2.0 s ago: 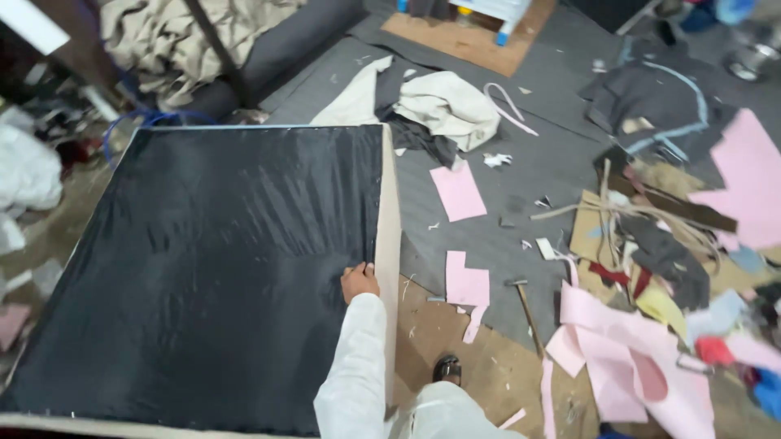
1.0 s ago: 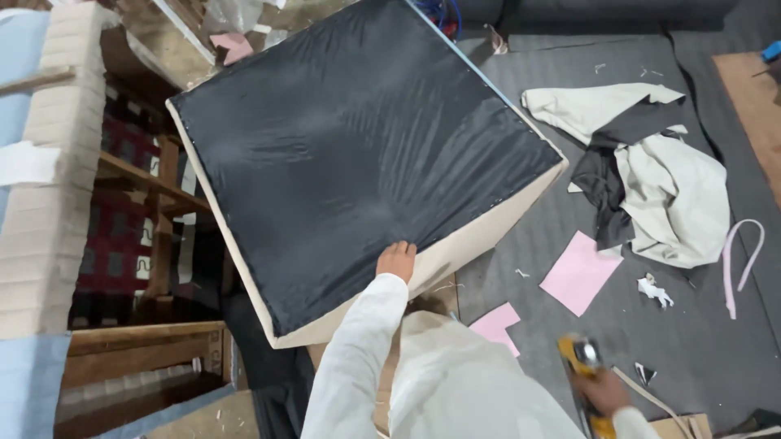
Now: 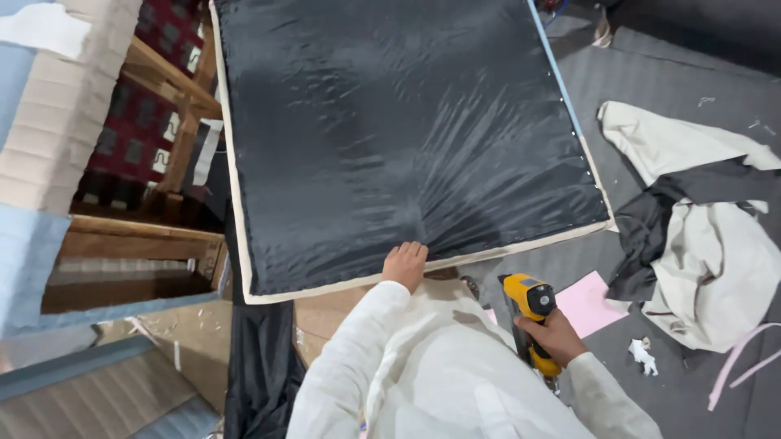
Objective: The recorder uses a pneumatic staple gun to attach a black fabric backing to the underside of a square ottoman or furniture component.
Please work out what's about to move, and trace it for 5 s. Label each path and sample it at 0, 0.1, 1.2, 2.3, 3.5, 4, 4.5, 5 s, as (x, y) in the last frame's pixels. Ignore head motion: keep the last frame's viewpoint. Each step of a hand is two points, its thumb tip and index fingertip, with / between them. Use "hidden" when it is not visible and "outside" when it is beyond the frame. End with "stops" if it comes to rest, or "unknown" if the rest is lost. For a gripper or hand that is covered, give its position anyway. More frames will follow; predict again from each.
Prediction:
yellow pneumatic staple gun: (533, 317) (528, 318) (484, 291) (489, 297) (470, 266) (501, 290) (488, 307) (484, 308)
left hand: (420, 258)/(422, 253) (419, 261)/(422, 251) (428, 263)/(428, 254) (428, 267)/(429, 254) (429, 275)/(430, 261) (399, 266)/(402, 253) (411, 291)/(409, 287) (402, 263)/(403, 253)
right hand: (518, 321)/(522, 318) (512, 320)/(517, 315) (469, 291)/(473, 295) (476, 297)/(479, 294) (455, 266)/(461, 270) (486, 288)/(490, 291) (472, 302)/(474, 305) (468, 303)/(471, 303)

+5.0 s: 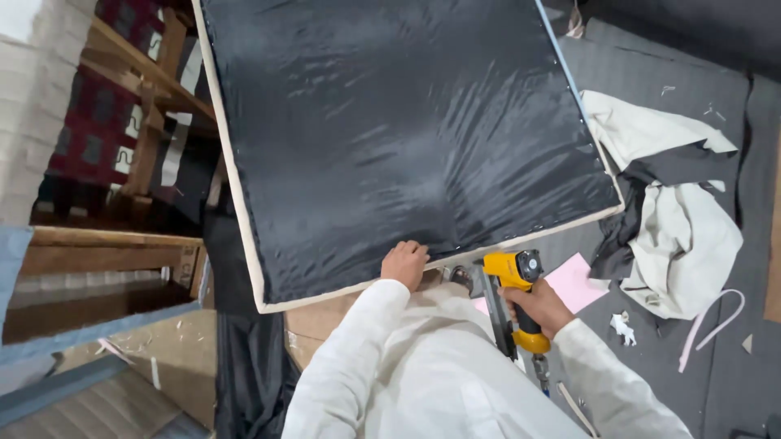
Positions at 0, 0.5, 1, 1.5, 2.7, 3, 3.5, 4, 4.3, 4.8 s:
yellow pneumatic staple gun: (517, 295) (501, 281) (470, 260) (469, 263) (529, 265) (515, 289) (465, 319) (434, 275) stops
left hand: (425, 255)/(426, 245) (425, 262)/(425, 251) (422, 270)/(423, 254) (422, 268)/(424, 254) (398, 259)/(397, 246) (391, 266)/(392, 260) (390, 271)/(391, 263) (395, 279)/(393, 272) stops
right hand: (501, 290)/(502, 291) (485, 280)/(485, 281) (454, 261)/(457, 263) (452, 262)/(455, 266) (512, 258)/(514, 259) (503, 286)/(504, 288) (453, 311)/(455, 313) (416, 272)/(420, 275) stops

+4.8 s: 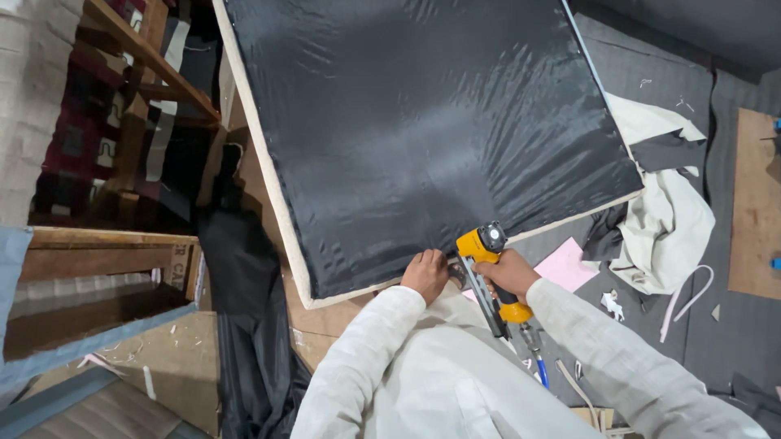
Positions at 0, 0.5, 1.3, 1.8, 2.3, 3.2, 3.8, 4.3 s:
yellow pneumatic staple gun: (492, 268) (509, 262) (518, 284) (516, 307) (499, 310) (458, 275) (452, 275) (462, 280)
left hand: (442, 272)/(440, 264) (441, 269)/(438, 267) (409, 270)/(406, 253) (406, 271)/(407, 264) (408, 273)/(408, 262) (411, 281)/(410, 273) (408, 285)/(409, 269) (395, 286)/(392, 264)
right hand: (475, 268)/(478, 272) (492, 258)/(493, 261) (505, 282)/(506, 282) (501, 304)/(503, 307) (484, 310)/(485, 311) (442, 275)/(444, 278) (434, 276)/(437, 278) (445, 278)/(450, 279)

